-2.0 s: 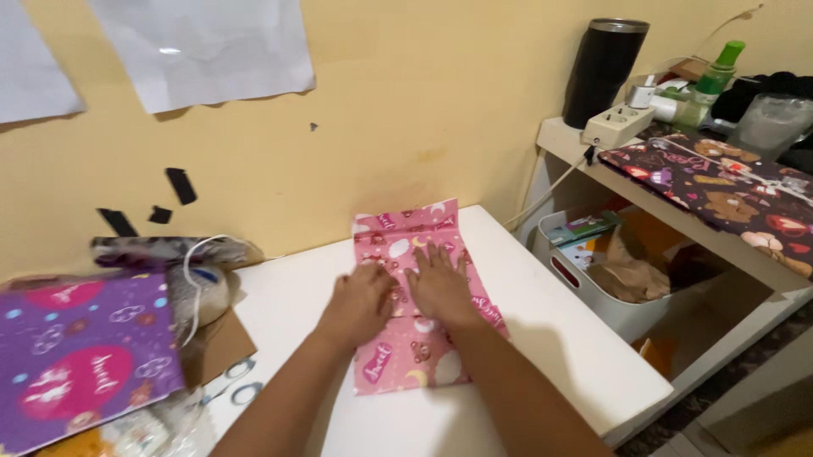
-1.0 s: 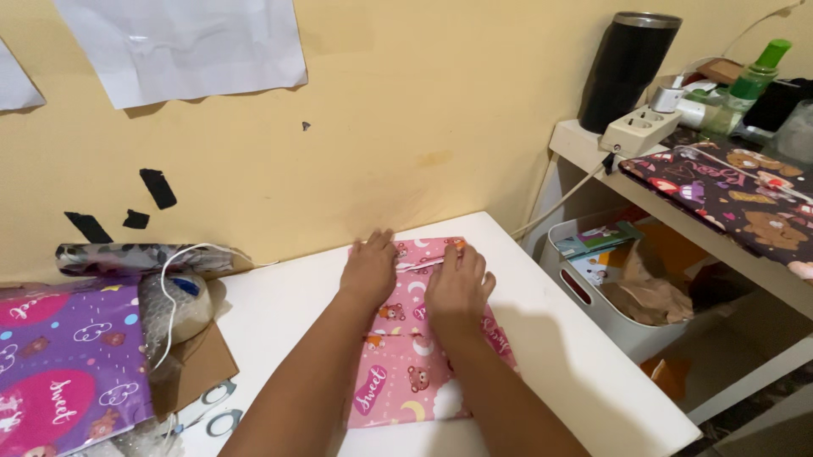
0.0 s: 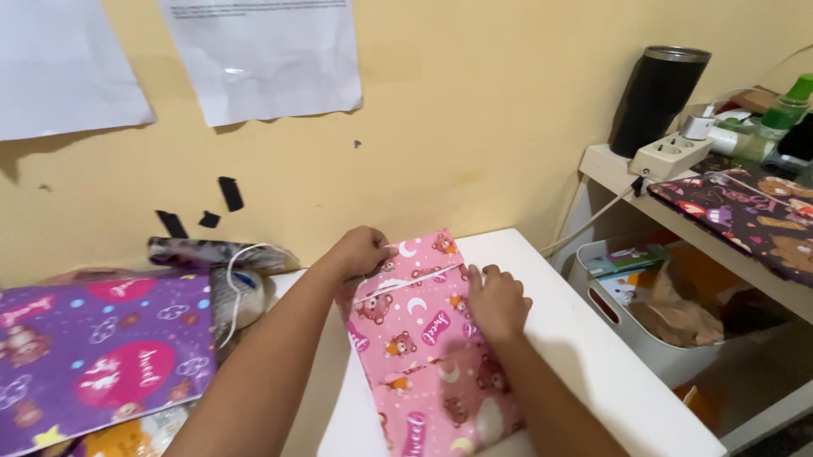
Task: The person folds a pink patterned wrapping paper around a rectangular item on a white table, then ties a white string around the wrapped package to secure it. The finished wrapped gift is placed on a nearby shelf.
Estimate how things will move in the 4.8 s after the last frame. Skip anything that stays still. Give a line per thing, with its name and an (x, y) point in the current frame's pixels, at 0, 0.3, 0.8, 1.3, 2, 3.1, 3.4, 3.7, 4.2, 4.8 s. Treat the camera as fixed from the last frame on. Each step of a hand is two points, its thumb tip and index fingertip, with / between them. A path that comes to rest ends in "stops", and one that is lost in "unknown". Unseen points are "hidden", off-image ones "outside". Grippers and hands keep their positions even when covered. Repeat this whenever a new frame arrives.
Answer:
pink patterned wrapped package: (422, 340) (427, 351) (434, 308) (414, 339) (424, 351) (411, 353) (420, 361) stops
white string: (232, 287) (232, 287) (232, 287) (232, 287) (232, 287) (232, 287) (232, 287) (258, 279) (370, 270) (323, 311)
left hand: (396, 252)/(384, 256) (356, 264)/(353, 273) (321, 246)/(327, 247) (329, 306)/(340, 304) (406, 327)/(416, 309) (332, 329)/(322, 313) (216, 331)/(211, 310) (249, 308)/(258, 297) (298, 308)/(290, 304) (321, 317)/(322, 295)
right hand: (474, 270)/(488, 274) (526, 255)/(522, 245) (526, 284)/(530, 258) (505, 374)/(505, 364) (442, 312)/(451, 291) (458, 320)/(460, 317) (346, 327)/(348, 319) (261, 326)/(240, 281) (477, 252)/(473, 243) (504, 314)/(493, 294)

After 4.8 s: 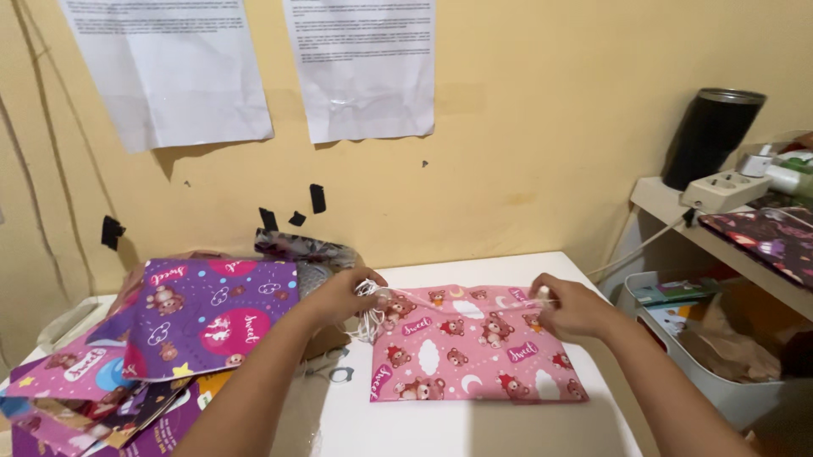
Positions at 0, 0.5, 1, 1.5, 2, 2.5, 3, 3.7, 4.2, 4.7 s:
white string: (381, 302) (340, 317) (337, 314) (338, 330) (340, 304) (309, 322) (314, 326) (325, 314) (346, 309) (368, 322)
left hand: (383, 304)/(383, 286) (341, 289)/(344, 288) (332, 314)/(337, 312) (329, 315)/(331, 315) (283, 310)/(292, 305) (265, 314)/(274, 302) (276, 306)/(298, 293) (250, 315)/(249, 310) (359, 337)/(332, 286) (288, 300)/(289, 295)
right hand: (545, 315)/(534, 297) (346, 316)/(347, 307) (338, 320)/(343, 306) (342, 322)/(342, 316) (411, 290)/(410, 292) (430, 286)/(435, 287) (353, 322)/(348, 317) (452, 283)/(448, 282) (350, 307)/(336, 309) (413, 226)/(395, 227)

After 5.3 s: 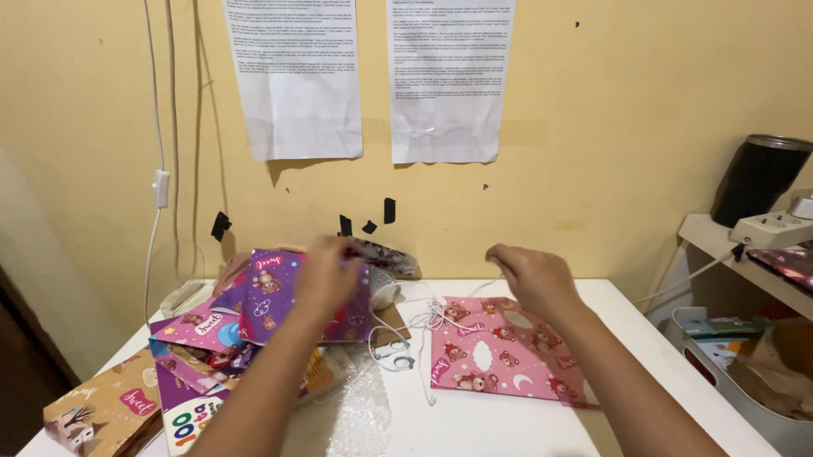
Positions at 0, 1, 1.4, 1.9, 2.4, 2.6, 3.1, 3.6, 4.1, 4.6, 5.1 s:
white string: (426, 320) (387, 313) (387, 314) (408, 310) (424, 329) (429, 328) (443, 325) (424, 315) (400, 316) (393, 329) (400, 330)
left hand: (358, 262)/(355, 250) (365, 291)/(377, 285) (365, 303)/(356, 285) (330, 306)/(335, 300) (327, 304)/(339, 307) (338, 300)/(339, 312) (325, 301)/(326, 306) (424, 326)/(422, 322) (355, 298)/(369, 304) (350, 307)/(366, 307) (375, 316)/(386, 319)
right hand: (493, 258)/(488, 255) (470, 329)/(459, 300) (399, 331)/(400, 311) (441, 293)/(442, 312) (432, 294)/(430, 318) (435, 298)/(444, 322) (459, 298)/(448, 310) (436, 311)/(429, 320) (485, 308)/(478, 319) (455, 312)/(461, 301) (416, 332)/(422, 325)

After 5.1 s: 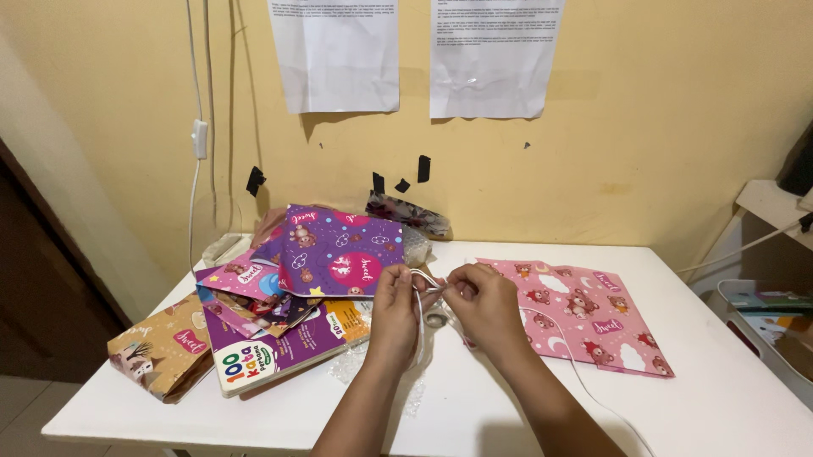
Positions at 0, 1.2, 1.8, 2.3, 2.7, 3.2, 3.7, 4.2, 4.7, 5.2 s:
white string: (429, 287) (446, 302) (449, 305) (448, 302) (456, 316) (454, 323) (424, 211) (477, 150) (491, 200) (515, 263)
left hand: (405, 272)/(416, 275) (440, 290)/(442, 286) (443, 292)/(437, 291) (413, 287)/(410, 290) (403, 283)/(409, 288) (438, 282)/(442, 295) (395, 209)/(398, 223) (470, 136)/(466, 143) (457, 176)/(452, 178) (509, 264)/(507, 272)
right hand: (447, 290)/(453, 282) (456, 292)/(451, 277) (455, 295)/(458, 288) (485, 285)/(479, 286) (518, 290)/(521, 280) (456, 305)/(457, 299) (531, 234)/(531, 245) (572, 182)/(573, 173) (619, 246)/(616, 246) (543, 314)/(533, 258)

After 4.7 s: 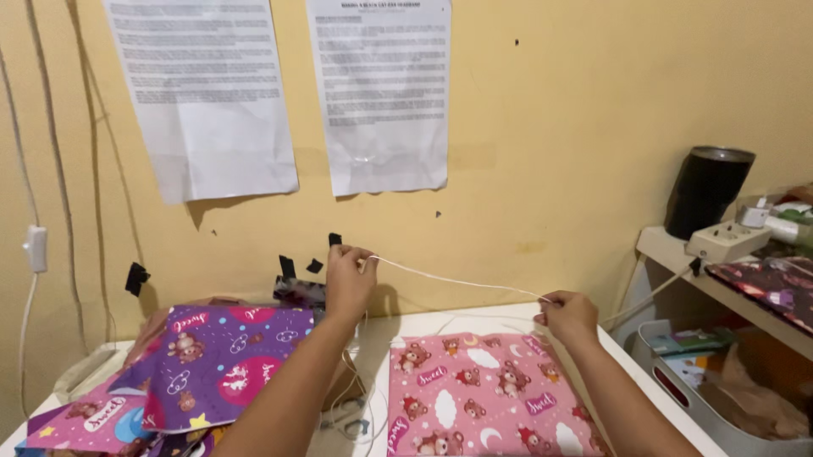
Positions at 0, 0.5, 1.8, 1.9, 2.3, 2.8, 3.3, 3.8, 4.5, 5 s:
pink patterned wrapped package: (486, 396) (486, 396) (478, 397) (471, 403) (504, 397) (497, 387) (480, 401) (478, 394) (476, 398) (485, 396)
white string: (413, 273) (442, 342) (403, 335) (405, 336) (377, 371) (349, 376) (362, 406) (378, 380) (517, 325) (513, 363)
left hand: (371, 255)/(366, 256) (434, 345)/(435, 352) (394, 339)/(396, 336) (394, 340)/(399, 337) (401, 343)/(407, 339) (419, 395)/(425, 383) (368, 377)/(369, 376) (411, 338)/(398, 354) (521, 296)/(525, 306) (489, 330)/(491, 326)
right hand: (545, 304)/(542, 303) (476, 398)/(460, 333) (521, 374)/(559, 373) (514, 381)/(546, 376) (554, 358)/(553, 334) (538, 355)/(540, 339) (525, 368)/(545, 356) stops

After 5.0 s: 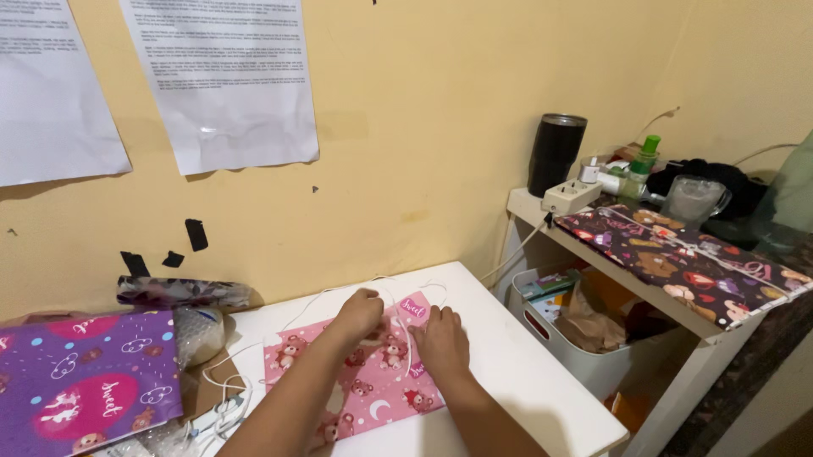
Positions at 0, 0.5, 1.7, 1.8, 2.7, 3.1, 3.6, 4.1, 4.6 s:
white string: (401, 330) (408, 319) (372, 314) (363, 312) (371, 306) (372, 307) (356, 324) (346, 340) (347, 342)
left hand: (377, 302)/(380, 297) (406, 332)/(406, 329) (358, 332)/(356, 326) (355, 329)/(355, 324) (348, 328)/(346, 318) (348, 321)/(342, 308) (351, 333)/(350, 320) (352, 347)/(355, 334) (341, 344)/(354, 338)
right hand: (411, 330)/(431, 319) (406, 323)/(409, 314) (450, 305)/(451, 305) (454, 310)/(466, 297) (479, 331)/(477, 325) (433, 302)/(436, 290) (369, 353)/(357, 329) (353, 374)/(340, 360) (346, 387)/(327, 373)

